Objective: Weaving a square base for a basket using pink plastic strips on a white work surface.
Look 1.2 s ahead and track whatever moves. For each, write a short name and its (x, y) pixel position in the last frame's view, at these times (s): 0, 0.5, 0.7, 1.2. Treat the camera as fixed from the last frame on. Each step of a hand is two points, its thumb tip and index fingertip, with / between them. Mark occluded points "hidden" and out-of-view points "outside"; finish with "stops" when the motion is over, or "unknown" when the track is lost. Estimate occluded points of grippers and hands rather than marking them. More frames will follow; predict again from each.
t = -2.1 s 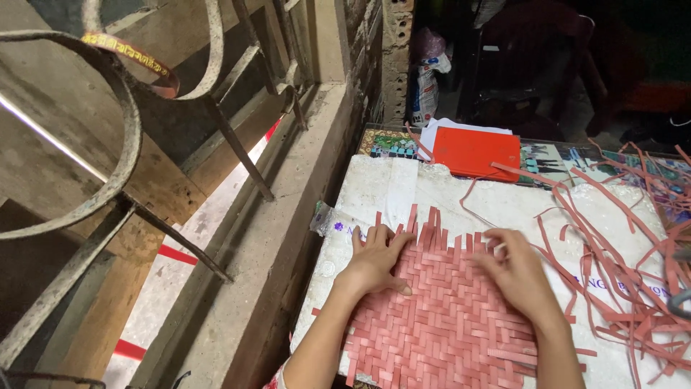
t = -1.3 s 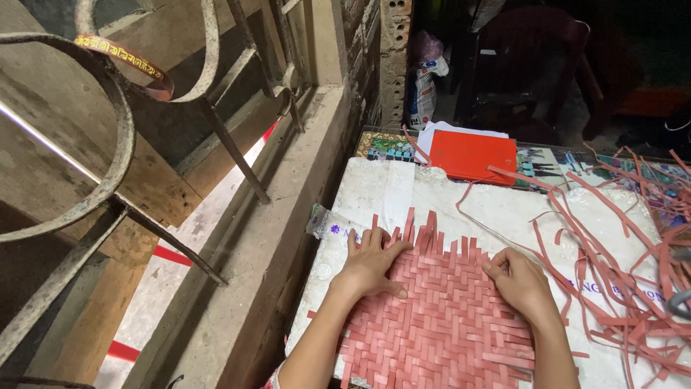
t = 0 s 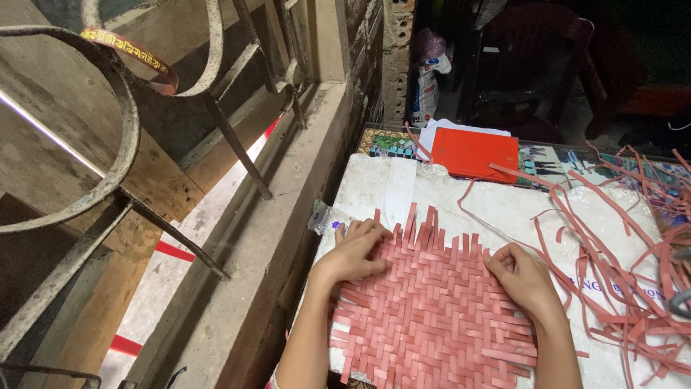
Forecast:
left hand: (387, 267)/(390, 240) (398, 283)/(389, 240) (398, 283)/(389, 243) (389, 223)/(390, 215)
right hand: (488, 260)/(496, 268) (491, 260)/(496, 272) (490, 261)/(492, 269) (539, 268)/(533, 261)

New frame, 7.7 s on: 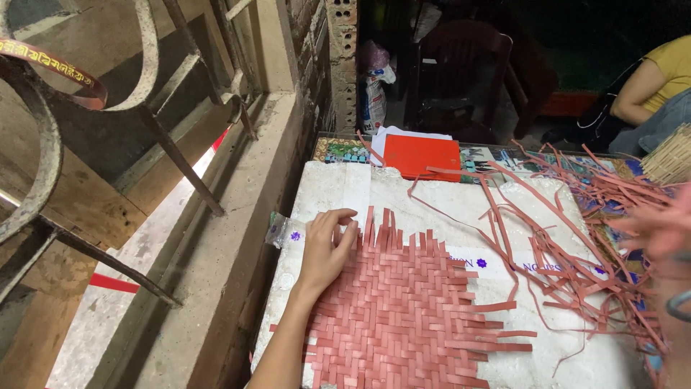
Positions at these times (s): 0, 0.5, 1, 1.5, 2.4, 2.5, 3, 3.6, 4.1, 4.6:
pink plastic strip: hidden (357, 241) (365, 234) (380, 275) (391, 243) (385, 251) (360, 287) (371, 297) (418, 241) (393, 228)
left hand: (354, 225)/(357, 217) (327, 217)/(339, 196) (335, 215)/(344, 209) (349, 225)/(357, 221) (355, 225)/(364, 205) (352, 224)/(357, 202) (374, 244)/(376, 228) (390, 257)/(397, 251) (384, 277)/(399, 259) (346, 230)/(358, 222)
right hand: (683, 246)/(600, 235) (408, 264)/(392, 268) (395, 256)/(402, 240) (380, 284)/(369, 263) (405, 257)/(397, 240) (394, 266)/(384, 256) (393, 262)/(394, 262) (397, 253)/(392, 247) (453, 220)/(463, 220) (423, 247)/(427, 248)

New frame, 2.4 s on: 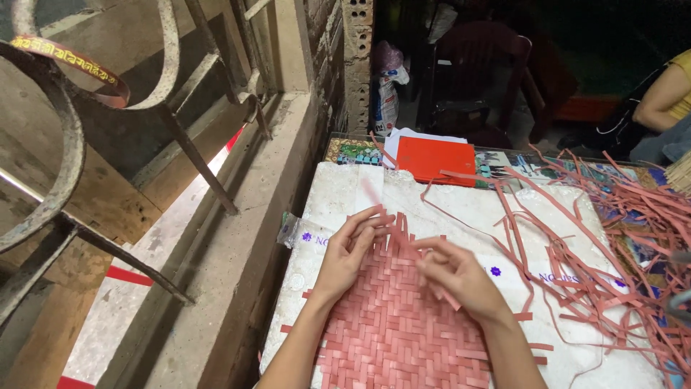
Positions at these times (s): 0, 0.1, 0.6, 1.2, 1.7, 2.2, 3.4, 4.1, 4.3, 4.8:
pink plastic strip: (408, 247) (401, 255) (376, 291) (385, 301) (435, 247) (410, 232) (396, 256) stops
left hand: (373, 229)/(381, 208) (369, 227)/(375, 205) (391, 248)/(393, 232) (406, 262)/(413, 255) (400, 281)/(415, 264) (362, 232)/(374, 225) (354, 237)/(340, 214) (354, 250)/(353, 211) (348, 253)/(356, 213) (344, 258)/(361, 216)
right hand: (422, 262)/(413, 245) (409, 271)/(400, 260) (408, 267)/(410, 267) (413, 257)/(408, 251) (471, 226)/(482, 226) (440, 253)/(444, 254) (395, 263)/(393, 254) (405, 261)/(394, 252) (397, 262)/(390, 257) (397, 270)/(385, 281)

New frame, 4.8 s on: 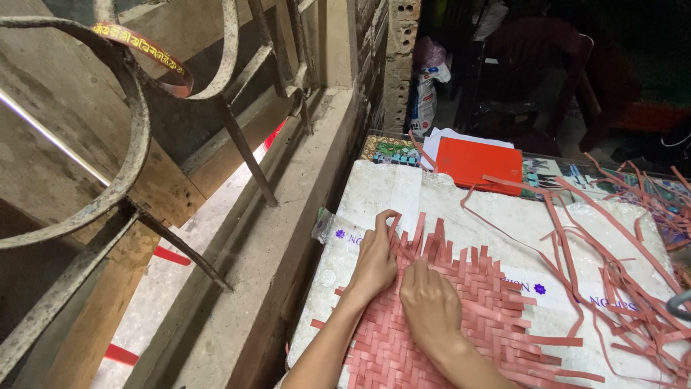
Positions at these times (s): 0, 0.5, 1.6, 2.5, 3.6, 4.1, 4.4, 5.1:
left hand: (378, 258)/(398, 217) (390, 248)/(395, 216) (397, 245)/(414, 220) (407, 253)/(416, 255) (405, 249)/(415, 254) (405, 251)/(419, 246) (406, 251)/(417, 244) (405, 260)/(408, 249)
right hand: (432, 276)/(418, 286) (423, 261)/(422, 250) (435, 259)/(430, 237) (427, 249)/(423, 242) (417, 260)/(416, 258) (418, 268)/(416, 265) (428, 262)/(427, 245) (434, 261)/(430, 254)

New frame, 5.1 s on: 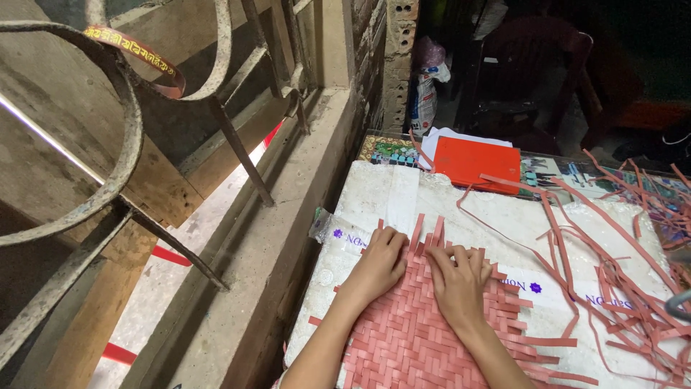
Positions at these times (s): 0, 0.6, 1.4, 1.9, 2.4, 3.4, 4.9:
pink plastic strip: (425, 253) (424, 258) (423, 259) (422, 260) (448, 258) (449, 241) (424, 256)
left hand: (402, 260)/(405, 249) (412, 275)/(408, 246) (413, 276)/(407, 250) (413, 275)/(407, 252) (432, 277)/(447, 264) (429, 256)/(448, 235) (376, 243)/(399, 221)
right hand: (431, 261)/(427, 254) (432, 263)/(425, 257) (446, 276)/(424, 259) (448, 280)/(425, 258) (430, 288)/(430, 292) (447, 293)/(463, 307) (429, 275)/(434, 256)

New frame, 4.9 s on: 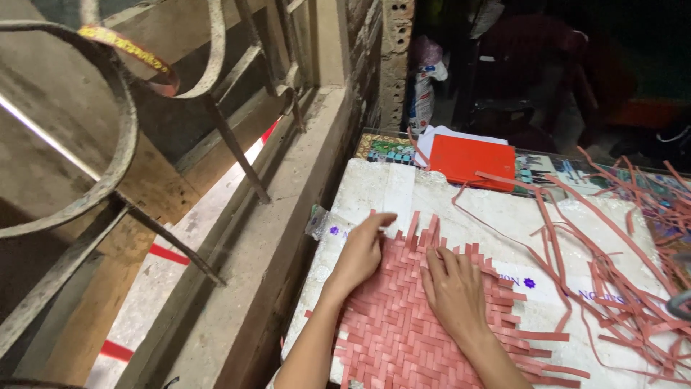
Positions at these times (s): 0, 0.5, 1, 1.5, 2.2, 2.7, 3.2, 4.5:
pink plastic strip: (419, 252) (419, 250) (417, 251) (416, 252) (416, 256) (420, 252) (425, 255) (432, 260)
left hand: (372, 238)/(394, 216) (387, 252)/(395, 239) (399, 275)/(396, 243) (398, 277)/(396, 244) (399, 278)/(396, 261) (424, 269)/(437, 256) (412, 261)/(434, 262) (423, 259)/(433, 258)
right hand: (424, 270)/(429, 251) (431, 273)/(421, 249) (439, 272)/(423, 251) (431, 274)/(419, 252) (431, 274)/(418, 255) (439, 270)/(436, 255) (468, 281)/(469, 282) (434, 240)/(438, 239)

